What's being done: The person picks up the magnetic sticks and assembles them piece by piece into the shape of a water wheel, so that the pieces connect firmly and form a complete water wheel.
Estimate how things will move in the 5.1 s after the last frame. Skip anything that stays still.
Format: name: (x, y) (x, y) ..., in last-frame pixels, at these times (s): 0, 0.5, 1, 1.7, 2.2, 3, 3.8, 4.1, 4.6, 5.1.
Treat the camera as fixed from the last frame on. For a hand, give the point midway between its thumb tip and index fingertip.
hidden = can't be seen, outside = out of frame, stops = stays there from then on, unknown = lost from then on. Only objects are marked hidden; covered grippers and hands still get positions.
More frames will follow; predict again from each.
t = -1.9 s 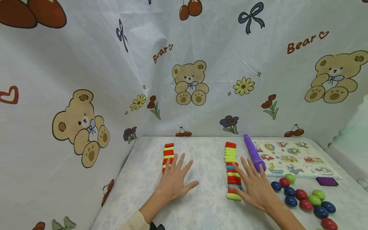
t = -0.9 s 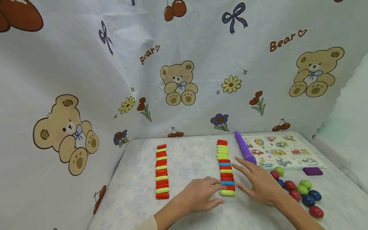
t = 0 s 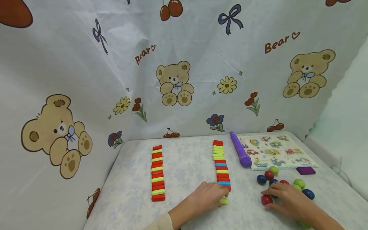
lime green magnetic stick: (224, 201) (198, 197) (191, 191) (195, 197) hidden hidden hidden hidden hidden hidden
red magnetic ball: (267, 200) (219, 201) (201, 195) (202, 201) (202, 202) (205, 203) stops
red magnetic stick: (228, 188) (228, 188) (224, 187) (220, 186) (220, 191) (209, 195) (205, 192) (204, 192) (202, 190) (202, 190)
blue magnetic stick: (224, 183) (224, 183) (224, 183) (224, 183) (224, 183) hidden (222, 184) (223, 187) (215, 194) (213, 199)
left hand: (226, 205) (202, 201) (196, 196) (205, 204) (205, 206) (208, 208) (209, 210) stops
right hand: (264, 204) (220, 205) (202, 200) (222, 192) (224, 196) (215, 198) (226, 188) (226, 191) (219, 198) (216, 203)

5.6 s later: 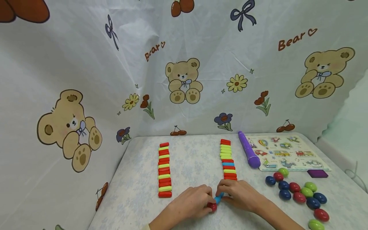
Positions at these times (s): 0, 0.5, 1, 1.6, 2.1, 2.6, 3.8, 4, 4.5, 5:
red magnetic ball: (213, 206) (213, 206) (210, 202) (209, 199) stops
blue magnetic stick: (219, 198) (216, 194) (209, 188) (208, 186) (207, 184) hidden hidden hidden hidden hidden
red magnetic stick: (231, 178) (228, 179) (228, 182) (218, 191) (217, 193) (216, 190) (210, 187) (210, 187) (209, 185) hidden
red magnetic stick: (230, 175) (230, 175) (230, 175) (230, 175) (230, 175) (229, 176) (221, 189) (220, 191) (219, 194) (216, 190)
left hand: (216, 211) (216, 212) (212, 207) (213, 203) stops
right hand: (222, 200) (233, 182) (232, 186) (223, 196) (221, 196) (229, 182) (225, 193) (223, 195) (222, 197) (228, 182)

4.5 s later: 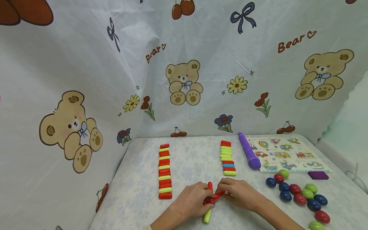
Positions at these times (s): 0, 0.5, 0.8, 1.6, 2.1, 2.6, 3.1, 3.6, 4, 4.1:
lime green magnetic stick: (208, 216) (211, 215) stops
red magnetic stick: (219, 195) (217, 191) (215, 189) (211, 188) (211, 188) (211, 188) (215, 190) stops
lime green magnetic stick: (229, 173) (229, 173) (229, 173) (229, 179) (223, 190) (219, 198) (222, 202) stops
dark blue magnetic ball: (271, 183) (271, 183) (271, 183) (271, 183) (271, 183) (271, 183) (270, 182) (270, 182) (250, 187) (242, 193)
right hand: (222, 198) (228, 183) (232, 181) (232, 183) (225, 194) (221, 201) (244, 184) (269, 185) (251, 192) (243, 196)

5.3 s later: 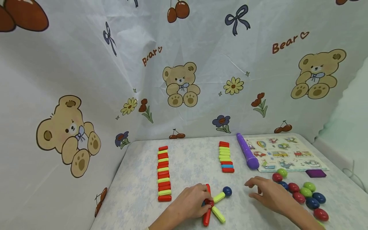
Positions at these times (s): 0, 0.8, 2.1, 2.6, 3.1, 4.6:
lime green magnetic stick: (219, 215) (221, 206) (220, 206) (221, 202) (220, 200) (215, 194)
red magnetic stick: (207, 217) (213, 215) (213, 215) (216, 213) (219, 213) (219, 207)
blue magnetic stick: (204, 204) (200, 218) (201, 218) (205, 217) (209, 217) (214, 217)
lime green magnetic stick: (219, 197) (212, 191) (212, 191) (209, 189) (207, 188) hidden
dark blue magnetic ball: (227, 191) (215, 182) (214, 182) (209, 180) (204, 181) (195, 182)
dark blue magnetic ball: hidden (283, 195) (233, 208) (232, 200) (230, 196) (220, 186)
dark blue magnetic ball: (283, 185) (283, 185) (283, 185) (283, 185) (283, 185) (256, 199)
right hand: (250, 194) (284, 200) (234, 213) (233, 204) (244, 196) (254, 203)

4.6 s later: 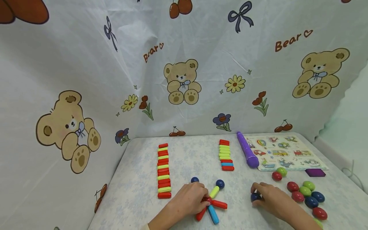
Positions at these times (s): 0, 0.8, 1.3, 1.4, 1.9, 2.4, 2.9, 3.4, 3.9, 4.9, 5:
lime green magnetic stick: (214, 192) (214, 191) (213, 191) (212, 190) (210, 189) (204, 186) (202, 186) (201, 186) (200, 185) hidden hidden
red magnetic stick: (219, 204) (219, 204) (219, 200) (219, 200) (218, 199) (215, 195) (213, 192) (214, 190) (215, 190) (212, 191) (211, 190)
blue magnetic stick: (213, 215) (215, 214) (215, 214) (216, 214) (218, 212) (219, 208) (219, 205) (220, 205) (221, 206) (219, 202) (219, 201)
red magnetic stick: (201, 215) (202, 215) (203, 216) (204, 216) (206, 217) (211, 218) (214, 216) (215, 217) (215, 217) (214, 214) (215, 214)
dark blue magnetic ball: (195, 180) (192, 181) (191, 182) (190, 183) hidden hidden hidden hidden (182, 201) (185, 212) (185, 213)
dark blue magnetic ball: (220, 184) (218, 182) (217, 182) (215, 181) (211, 180) (203, 180) (197, 180) (198, 181) (198, 181) (196, 181) (194, 181)
dark blue magnetic ball: (256, 197) (233, 205) (232, 198) (231, 197) (229, 196) (223, 188) (218, 184) (218, 184) (218, 184) (216, 183) (215, 182)
red magnetic ball: (277, 176) (277, 176) (277, 176) (277, 176) (277, 176) (276, 176) (277, 181) (259, 189) (235, 204) (231, 201) (230, 199)
right hand: (254, 201) (231, 209) (232, 203) (231, 203) (240, 196) (275, 181) (279, 182) (260, 191) (236, 208) (232, 204) (234, 203)

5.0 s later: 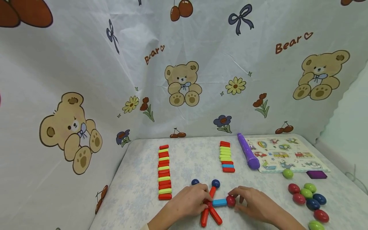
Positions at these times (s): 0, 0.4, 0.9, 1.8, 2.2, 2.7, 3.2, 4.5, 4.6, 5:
lime green magnetic stick: hidden hidden (201, 216) (202, 217) (202, 217) (198, 221) (198, 221) (204, 215) (205, 214) (209, 211)
red magnetic ball: (209, 204) (207, 202) (206, 201) (207, 201) (208, 201) hidden hidden (204, 201) (204, 200) (203, 198)
blue magnetic stick: (220, 203) (216, 196) (211, 191) (210, 188) (210, 187) (209, 190) (210, 190) (204, 186) (202, 185) hidden
red magnetic stick: (216, 215) (218, 210) (217, 203) (217, 201) (217, 201) (216, 206) (216, 202) (213, 196) (212, 194) (207, 189)
red magnetic stick: (205, 218) (210, 218) (213, 214) (215, 213) (214, 213) (212, 217) (212, 217) (213, 209) (213, 206) (213, 200)
dark blue magnetic ball: (186, 215) (188, 220) (196, 226) (199, 226) (198, 226) (193, 228) (194, 228) (205, 228) (208, 227) (216, 223)
dark blue magnetic ball: (195, 182) hidden hidden hidden (180, 197) (178, 199) (178, 200) (182, 212) (182, 213) (186, 218)
dark blue magnetic ball: (216, 183) (206, 180) (195, 180) (193, 182) (193, 182) (191, 184) (192, 183) (185, 182) hidden hidden
red magnetic ball: (231, 201) (225, 190) (215, 182) (211, 181) (211, 181) (210, 184) (211, 183) (203, 179) (200, 178) (192, 178)
red magnetic ball: (299, 199) (299, 199) (299, 199) (299, 199) (286, 198) (257, 200) (232, 205) (222, 191) (220, 188) (212, 181)
left hand: (213, 207) (212, 207) (212, 205) (215, 206) (216, 206) (215, 207) (216, 207) (208, 205) (208, 205) (207, 203)
right hand: (235, 205) (254, 194) (281, 191) (294, 200) (290, 204) (257, 203) (233, 210) (234, 199) (238, 197) (260, 196)

